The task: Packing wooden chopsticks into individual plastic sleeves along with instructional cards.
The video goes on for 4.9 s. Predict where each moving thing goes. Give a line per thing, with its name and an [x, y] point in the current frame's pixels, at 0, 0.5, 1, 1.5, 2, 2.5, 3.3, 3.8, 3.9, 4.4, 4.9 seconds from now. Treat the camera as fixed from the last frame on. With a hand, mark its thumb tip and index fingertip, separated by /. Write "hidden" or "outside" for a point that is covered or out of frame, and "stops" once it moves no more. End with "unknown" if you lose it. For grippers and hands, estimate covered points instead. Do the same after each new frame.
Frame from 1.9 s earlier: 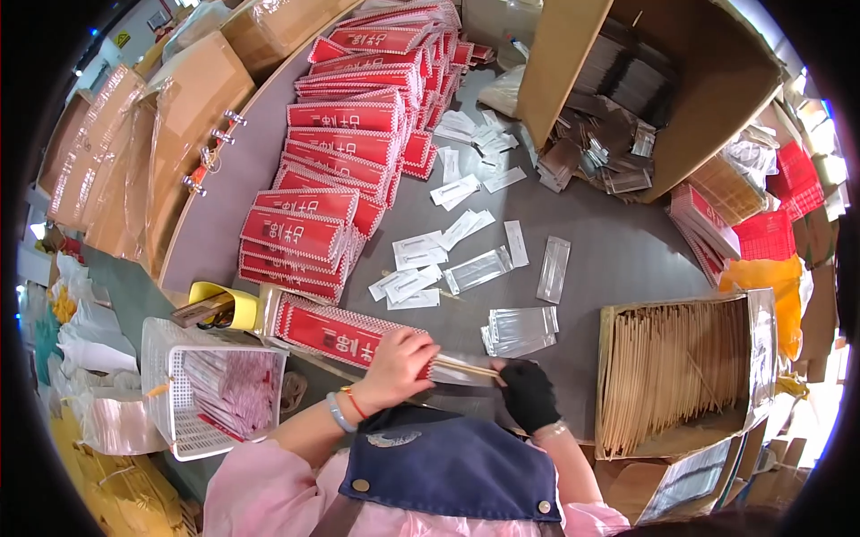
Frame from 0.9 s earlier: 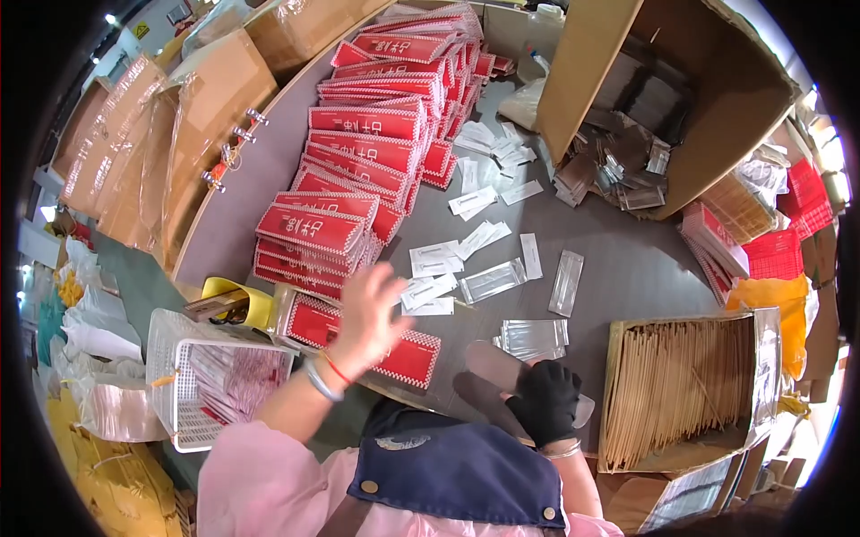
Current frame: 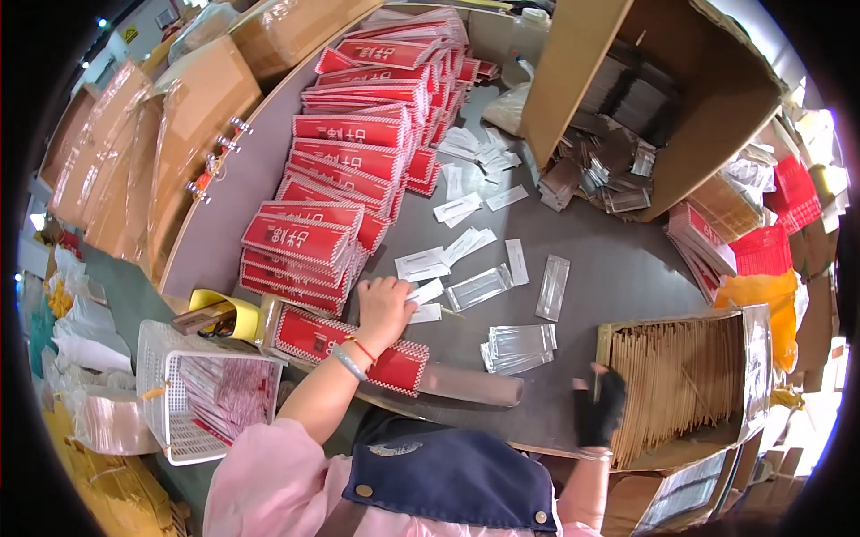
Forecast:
flat metal insertion blade: [468, 384] [468, 384] [468, 384] [468, 384] [547, 392] [503, 382] [464, 384] [486, 391] stops
red printed sleeve: [349, 349] [349, 349] [349, 349] [367, 354] [374, 357] [300, 227] stops
red printed sleeve: hidden hidden hidden hidden hidden [351, 348] [351, 348] [351, 348] [351, 348] [355, 350] [374, 358]
wooden chopsticks: hidden hidden [592, 367] [475, 380] hidden hidden hidden hidden hidden hidden hidden
wooden chopsticks: hidden hidden hidden hidden hidden hidden hidden hidden hidden [490, 386] [467, 377]
small white packet: [423, 294] [473, 280] hidden hidden hidden hidden hidden hidden hidden hidden hidden
small white packet: hidden hidden [433, 309] [433, 309] [433, 309] [433, 309] [440, 311] [518, 340] [522, 340] [464, 386] hidden
clear plastic packet: [478, 287] [491, 283] [493, 385] [473, 388] hidden hidden hidden hidden hidden hidden hidden
clear plastic packet: hidden hidden hidden hidden hidden hidden hidden [531, 339] [532, 339] [487, 390] hidden
left hand: [415, 308]/[409, 296] [474, 303]/[467, 288] [473, 379]/[475, 366] [443, 400]/[457, 363] [459, 389]/[467, 385] [425, 363]/[413, 322] [430, 322]/[430, 301] [510, 354]/[510, 335] [507, 352]/[509, 334] [438, 395]/[449, 360] [452, 390]/[465, 362]
right hand: [580, 388]/[595, 372] [645, 419]/[651, 416] [610, 407]/[610, 403] [504, 390]/[507, 386] [477, 404]/[494, 371] [497, 406]/[519, 379] [508, 388]/[530, 359] [644, 418]/[650, 415] [645, 415]/[651, 415] [536, 410]/[534, 400] [475, 390]/[485, 378]

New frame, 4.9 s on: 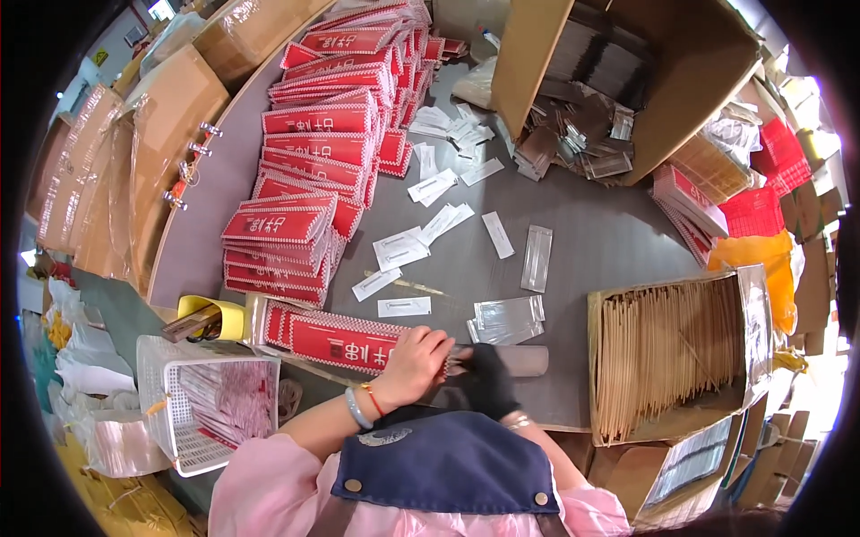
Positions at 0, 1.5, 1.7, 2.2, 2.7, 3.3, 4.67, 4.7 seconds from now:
flat metal insertion blade: [517, 360] [441, 359] [464, 367] [464, 367] [464, 367] [464, 367] [446, 365] [459, 368]
red printed sleeve: [360, 348] [286, 202] [286, 202] [286, 202] [286, 202] [286, 202] hidden hidden
red printed sleeve: hidden [336, 340] [336, 341] [336, 341] [336, 341] [365, 348] [284, 203] [284, 203]
wooden chopsticks: hidden hidden hidden hidden [500, 356] [463, 357] hidden hidden
small white packet: [403, 306] [403, 306] [414, 308] [497, 315] [448, 366] hidden hidden hidden
clear plastic packet: hidden hidden hidden [515, 312] [475, 367] hidden hidden hidden
left hand: [441, 373]/[451, 343] [408, 339]/[399, 306] [413, 314]/[406, 304] [491, 326]/[488, 306] [427, 376]/[432, 340] [444, 374]/[454, 341] [382, 301]/[372, 278] [382, 300]/[372, 280]
right hand: [466, 371]/[474, 357] [442, 377]/[456, 335] [577, 359]/[595, 344] [640, 382]/[648, 378] [550, 384]/[546, 369] [473, 367]/[482, 357] [467, 373]/[479, 342] [486, 370]/[500, 342]

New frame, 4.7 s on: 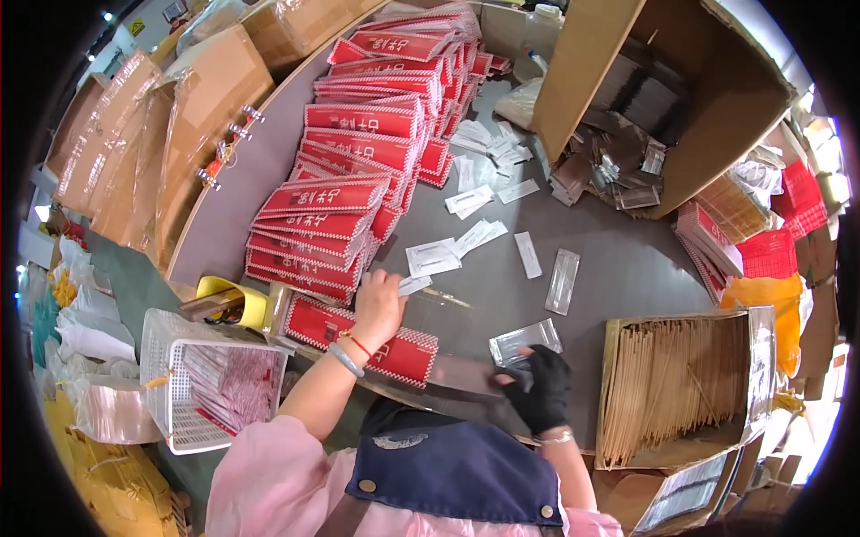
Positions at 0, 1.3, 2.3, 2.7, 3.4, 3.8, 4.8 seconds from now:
flat metal insertion blade: [464, 376] [464, 376] [491, 369] [523, 351] [472, 375] stops
red printed sleeve: [359, 340] [363, 341] [367, 329] [301, 216] stops
small white packet: [411, 285] [477, 378] hidden hidden hidden hidden hidden
small white packet: hidden [448, 276] [448, 276] [448, 276] [448, 276] [451, 271] [470, 369]
left hand: [408, 303]/[401, 283] [449, 383]/[458, 352] [450, 364]/[456, 361] [459, 374]/[461, 327] [433, 364]/[419, 309] [446, 292]/[435, 279] [444, 382]/[452, 349]
right hand: [503, 384]/[521, 358] [550, 399]/[551, 389] [493, 393]/[512, 355] [519, 379]/[547, 351] [465, 394]/[480, 361] [544, 381]/[567, 356] [570, 396]/[569, 385]

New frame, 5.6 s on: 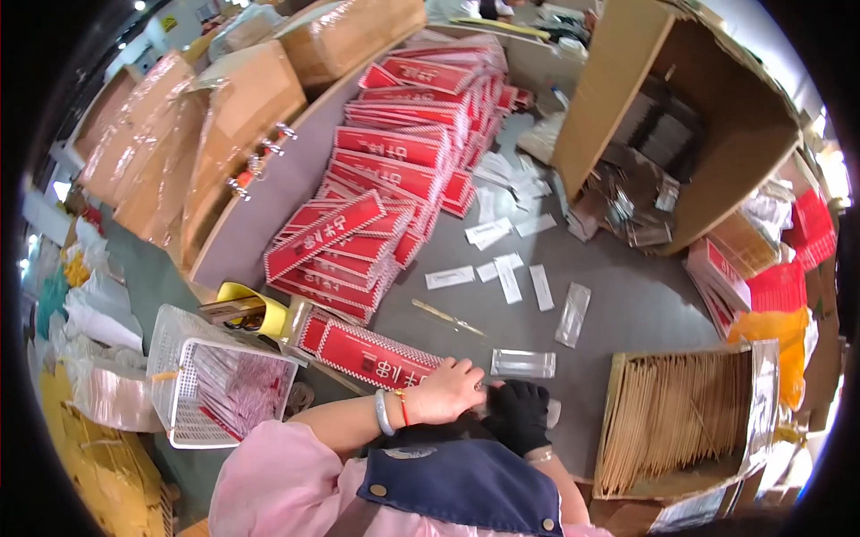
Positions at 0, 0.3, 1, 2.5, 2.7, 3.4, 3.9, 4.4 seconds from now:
flat metal insertion blade: [548, 411] [523, 386] [523, 381] [491, 402] [520, 403] [485, 395] stops
red printed sleeve: [324, 235] [324, 235] [365, 164] hidden hidden hidden hidden hidden
red printed sleeve: [384, 367] [326, 281] hidden [334, 276] stops
stack of red sleeves: [329, 271] [329, 271] [371, 187] [368, 210] stops
small white packet: [540, 287] [540, 287] [540, 287] [540, 287] [540, 287] [542, 283] [553, 304] [500, 365]
clear plastic packet: [572, 314] [572, 314] [572, 314] [572, 314] [572, 314] [572, 314] [549, 307] [509, 368]
left hand: [466, 403]/[466, 399] [373, 317]/[380, 279] [405, 238]/[396, 180] [444, 386]/[425, 335] [444, 385]/[434, 332] [526, 289]/[527, 286] [538, 314]/[535, 294] [484, 373]/[492, 357]
right hand: [483, 419]/[496, 387] [518, 406]/[539, 390] [523, 404]/[545, 378] [484, 420]/[504, 390] [449, 406]/[465, 372] [648, 448]/[661, 444] [646, 449]/[650, 447] [594, 431]/[595, 420]

